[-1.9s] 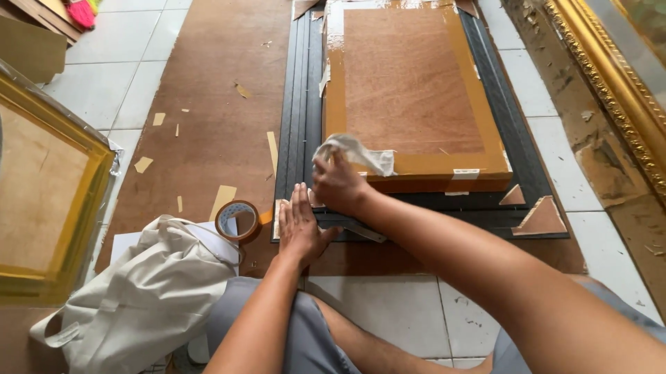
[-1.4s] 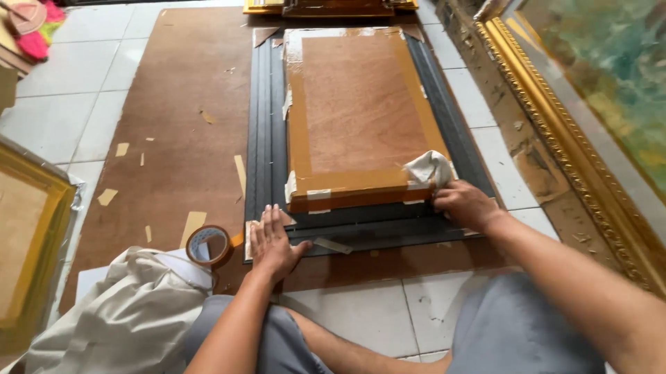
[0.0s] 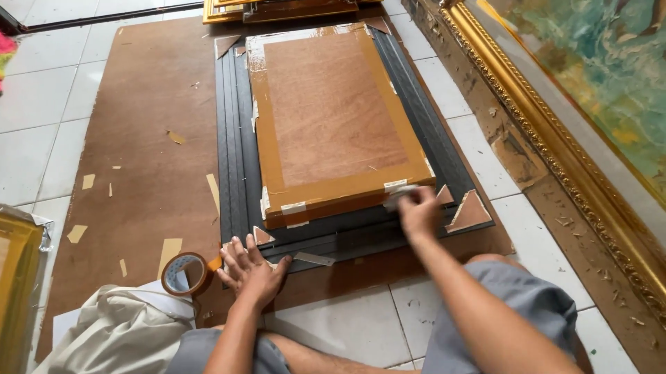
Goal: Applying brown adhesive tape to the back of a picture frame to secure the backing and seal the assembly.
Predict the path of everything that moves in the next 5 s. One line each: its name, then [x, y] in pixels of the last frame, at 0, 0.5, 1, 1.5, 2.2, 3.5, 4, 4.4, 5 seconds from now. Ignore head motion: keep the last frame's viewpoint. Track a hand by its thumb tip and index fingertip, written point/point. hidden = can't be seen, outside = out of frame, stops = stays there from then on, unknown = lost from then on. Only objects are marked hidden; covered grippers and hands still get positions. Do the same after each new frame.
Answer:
white cloth rag: [402, 196] [426, 182] [433, 186] [413, 197] [367, 221] [418, 252] stops
roll of brown tape: [185, 274] [185, 274] [185, 274] [185, 274] [185, 274] [309, 266] [285, 244] [242, 236] [249, 229]
left hand: [288, 258]/[250, 238] [287, 260]/[249, 237] [287, 261]/[248, 237] [288, 260]/[250, 235] [274, 271]/[240, 239] [321, 272]/[319, 270] [300, 264]/[294, 243] [274, 254]/[245, 235] [273, 241]/[250, 242]
right hand: [411, 197]/[416, 194] [434, 181]/[437, 180] [429, 195]/[422, 198] [401, 201]/[405, 202] [365, 218]/[362, 216] [353, 215]/[331, 236] [370, 218]/[371, 194] [433, 176]/[442, 168] [439, 181]/[446, 177]

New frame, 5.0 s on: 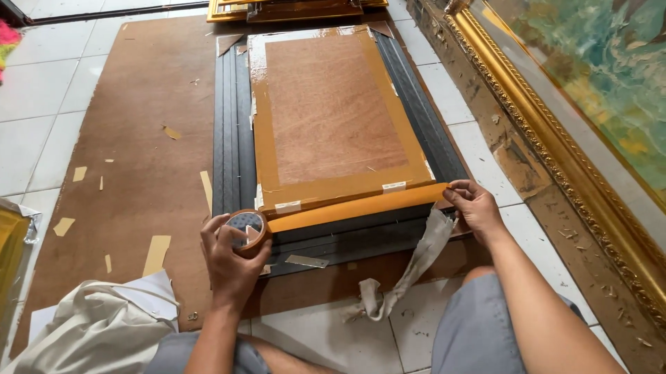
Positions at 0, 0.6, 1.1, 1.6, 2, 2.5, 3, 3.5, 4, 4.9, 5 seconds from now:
roll of brown tape: [246, 231] [243, 228] [232, 227] [229, 225] [230, 221] [230, 219] [231, 217] [228, 219] [228, 215] stops
left hand: [270, 245]/[246, 245] [270, 239]/[229, 212] [264, 239]/[220, 214] [260, 233]/[233, 216] [255, 234]/[218, 209] [255, 231]/[218, 210] [254, 227]/[217, 208] [255, 227]/[214, 207] [253, 226]/[218, 208] [249, 224]/[214, 207] [250, 222]/[214, 206]
right hand: [443, 190]/[451, 186] [441, 188]/[451, 172] [442, 185]/[457, 175] [440, 184]/[453, 173] [441, 183]/[454, 171] [439, 181]/[452, 170] [438, 194]/[442, 187] [424, 209]/[435, 179] stops

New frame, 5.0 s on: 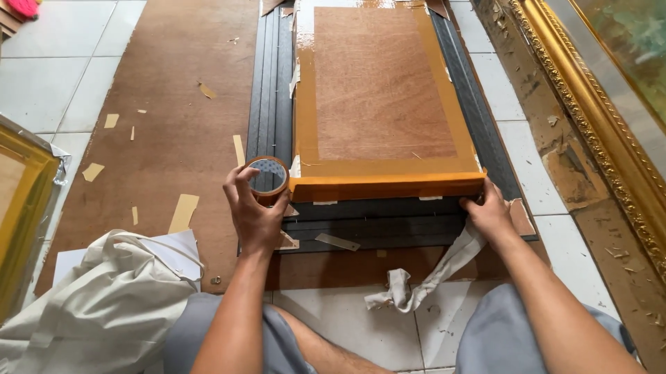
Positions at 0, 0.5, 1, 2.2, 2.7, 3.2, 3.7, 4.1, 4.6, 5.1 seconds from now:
roll of brown tape: [266, 179] [264, 176] [267, 176] [266, 178] [267, 180] [260, 178] [260, 176] [262, 176] [261, 181] [256, 192]
metal cutter blade: [338, 242] [338, 242] [338, 242] [341, 222] [380, 182] [385, 179] [310, 185] [291, 200] [286, 180] [361, 233]
right hand: [458, 202]/[479, 175] [397, 185]/[394, 146] [300, 199]/[285, 156] [352, 234]/[344, 228] [373, 196]/[377, 167] [383, 193]/[382, 162] [308, 199]/[315, 192] [296, 207]/[305, 210] [288, 191]/[299, 193] [370, 232]/[373, 230]

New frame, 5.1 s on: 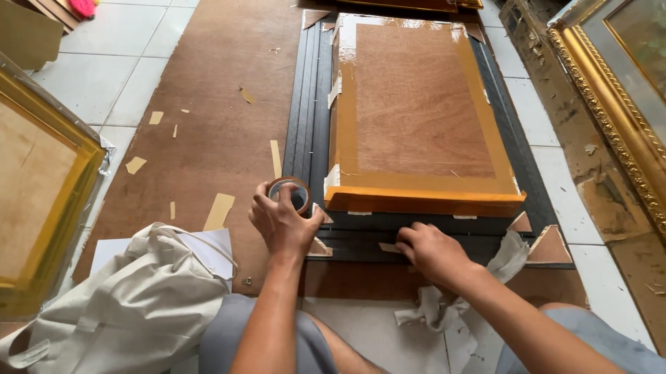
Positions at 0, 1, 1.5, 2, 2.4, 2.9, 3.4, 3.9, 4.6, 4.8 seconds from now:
white cloth rag: [495, 270] [495, 270] [495, 270] [495, 270] [495, 270] [495, 270] [551, 255] [515, 238] [424, 225] [484, 223]
left hand: [317, 212]/[294, 186] [336, 227]/[332, 189] [337, 222]/[333, 191] [342, 196]/[339, 194] [343, 194]/[340, 194] [345, 192]/[340, 193] [339, 187]/[327, 189] [339, 186]/[333, 181] stops
right hand: [401, 247]/[403, 245] [401, 246]/[402, 252] [400, 249]/[403, 253] [404, 257]/[402, 244] [537, 204]/[537, 196] [515, 206]/[519, 197] [524, 197]/[532, 200] [506, 207]/[508, 197] [425, 210]/[415, 191] [490, 198]/[486, 175]

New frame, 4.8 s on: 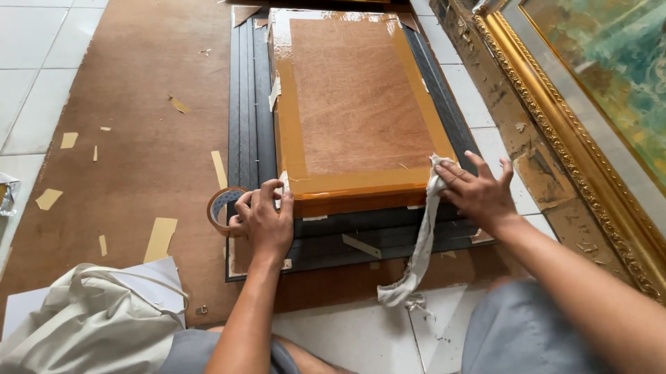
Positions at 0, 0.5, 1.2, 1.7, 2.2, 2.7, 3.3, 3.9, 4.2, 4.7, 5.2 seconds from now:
white cloth rag: [425, 237] [341, 242] [450, 229] [340, 241] [413, 230] [320, 255] [361, 243] [321, 241] [309, 249] [366, 236] [292, 207]
left hand: [289, 192]/[284, 187] [283, 193]/[283, 191] [293, 194]/[285, 191] [292, 195]/[284, 193] [291, 196]/[283, 194] [287, 195]/[281, 193] [280, 201]/[283, 193] [256, 216]/[271, 184] [270, 219]/[279, 192] [281, 211]/[284, 194] [285, 202]/[283, 195]
right hand: [442, 187]/[435, 166] [310, 201]/[294, 174] [457, 194]/[451, 164] [328, 204]/[319, 174] [423, 197]/[414, 170] [311, 206]/[299, 176] [369, 200]/[359, 172] [345, 203]/[339, 172] [315, 207]/[309, 176] [412, 196]/[404, 180] [314, 215]/[294, 190]

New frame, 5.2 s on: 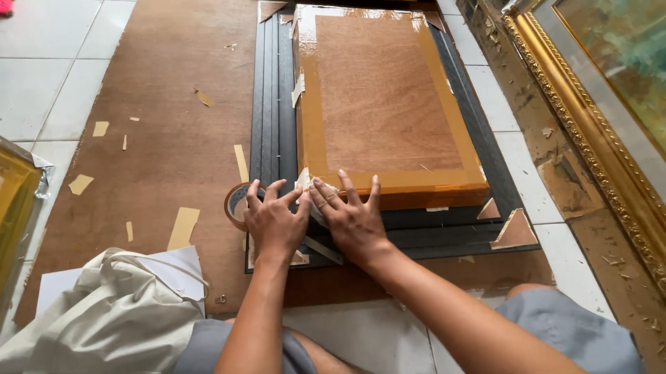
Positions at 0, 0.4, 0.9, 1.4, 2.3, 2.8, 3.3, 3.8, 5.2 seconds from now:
white cloth rag: [321, 204] [435, 235] [449, 242] [416, 250] [380, 242] [353, 248] [419, 240] [350, 205] [398, 248]
left hand: [306, 198]/[304, 191] [311, 192]/[304, 194] [312, 192]/[305, 197] [310, 191]/[305, 196] [300, 208]/[306, 196] [298, 206]/[305, 195] [301, 209]/[304, 197] [296, 213]/[303, 196] [303, 209]/[305, 197]
right hand: [334, 212]/[315, 187] [479, 205]/[468, 178] [485, 208]/[479, 181] [425, 211]/[415, 178] [421, 216]/[408, 178] [400, 225]/[370, 192] [479, 221]/[456, 184] [367, 218]/[343, 185] [409, 229]/[427, 224]

